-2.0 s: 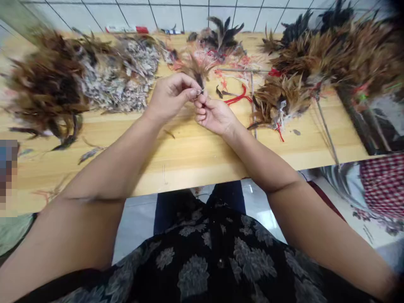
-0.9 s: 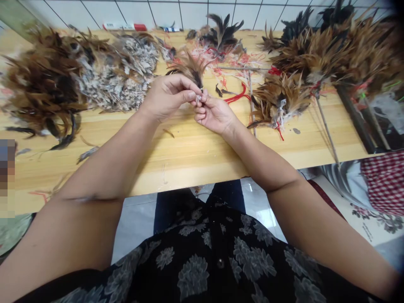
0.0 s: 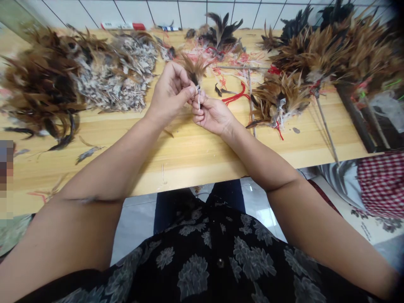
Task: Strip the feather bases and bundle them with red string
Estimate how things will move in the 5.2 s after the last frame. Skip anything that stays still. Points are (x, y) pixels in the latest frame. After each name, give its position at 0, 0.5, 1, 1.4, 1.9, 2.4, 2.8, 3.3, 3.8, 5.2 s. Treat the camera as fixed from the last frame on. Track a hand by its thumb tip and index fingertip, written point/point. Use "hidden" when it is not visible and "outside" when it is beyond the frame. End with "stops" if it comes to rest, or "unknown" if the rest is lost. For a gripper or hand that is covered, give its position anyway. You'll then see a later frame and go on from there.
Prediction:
brown feather bundle: (195, 74) (194, 73) (195, 75) (195, 73) (195, 73) (195, 73) (198, 72) (199, 73) (199, 75) (193, 103)
left hand: (194, 93)/(184, 81) (200, 103)/(198, 92) (201, 107)/(195, 95) (199, 90)/(194, 93) (196, 92)/(193, 90) (201, 98)/(191, 92) (202, 90)/(190, 84) (203, 89)/(191, 88) (205, 86)/(190, 88) (203, 95)/(186, 92)

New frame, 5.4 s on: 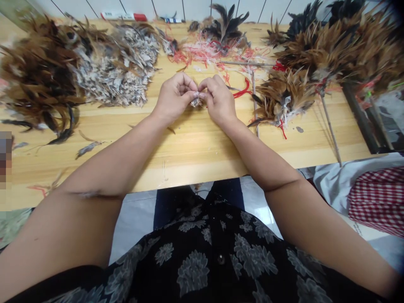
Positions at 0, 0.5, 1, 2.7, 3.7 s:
brown feather bundle: (196, 100) (197, 101) (199, 96) (203, 94) (197, 71)
left hand: (208, 92)/(190, 89) (206, 94)/(191, 91) (203, 88)/(188, 85) (192, 101)/(194, 102) (209, 89)/(196, 92)
right hand: (202, 94)/(195, 94) (201, 95)/(198, 100) (209, 100)/(204, 104) (213, 101)/(207, 102) (190, 94)/(195, 100)

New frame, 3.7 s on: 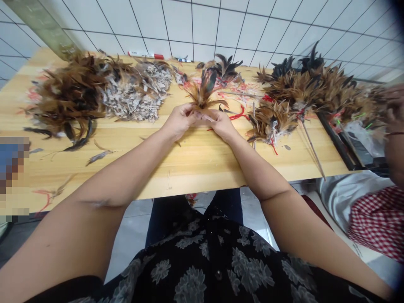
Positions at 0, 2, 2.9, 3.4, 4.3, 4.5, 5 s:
brown feather bundle: (203, 98) (214, 108) (209, 105) (265, 77) hidden hidden hidden
right hand: (195, 114)/(198, 119) (208, 118)/(213, 121) (195, 111)/(202, 118) (251, 90)/(252, 95) (280, 121)/(285, 114) (292, 110)/(301, 96) (223, 121)/(225, 111)

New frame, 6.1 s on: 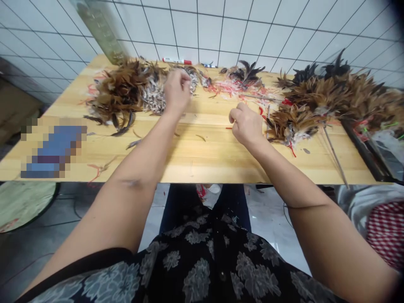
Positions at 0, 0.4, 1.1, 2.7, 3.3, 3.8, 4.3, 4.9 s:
left hand: (185, 86)/(188, 85) (174, 91)/(177, 89) unknown
right hand: (235, 117)/(228, 121) (208, 122)/(199, 123) (204, 121)/(194, 123) unknown

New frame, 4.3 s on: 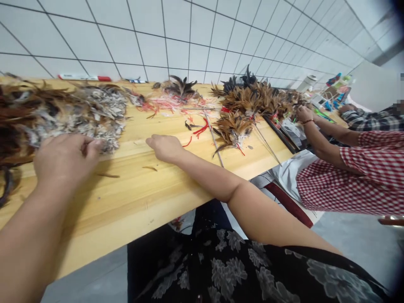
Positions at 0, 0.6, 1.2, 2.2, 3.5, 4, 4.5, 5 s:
small pale feather tuft: hidden hidden hidden (57, 120) (132, 142) (135, 139) (136, 146) (134, 140)
left hand: (96, 139)/(95, 148) (92, 139)/(88, 142) (78, 139)/(79, 146) (55, 111)/(65, 127) (140, 143)/(125, 144) (140, 141)/(125, 142) (135, 146)/(125, 145) (97, 125)/(71, 129)
right hand: (156, 143)/(148, 146) (158, 145)/(150, 148) (161, 144)/(154, 146) (153, 141)/(144, 141) (124, 144)/(135, 151) (126, 139)/(142, 143) (124, 151)/(135, 151) (126, 145)/(137, 150)

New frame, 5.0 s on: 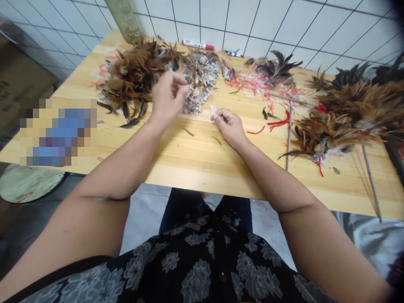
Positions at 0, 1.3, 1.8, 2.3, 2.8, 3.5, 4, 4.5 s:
left hand: (196, 89)/(180, 87) (213, 119)/(209, 117) (215, 109)/(203, 111) (217, 109)/(202, 108) (220, 111)/(207, 112) stops

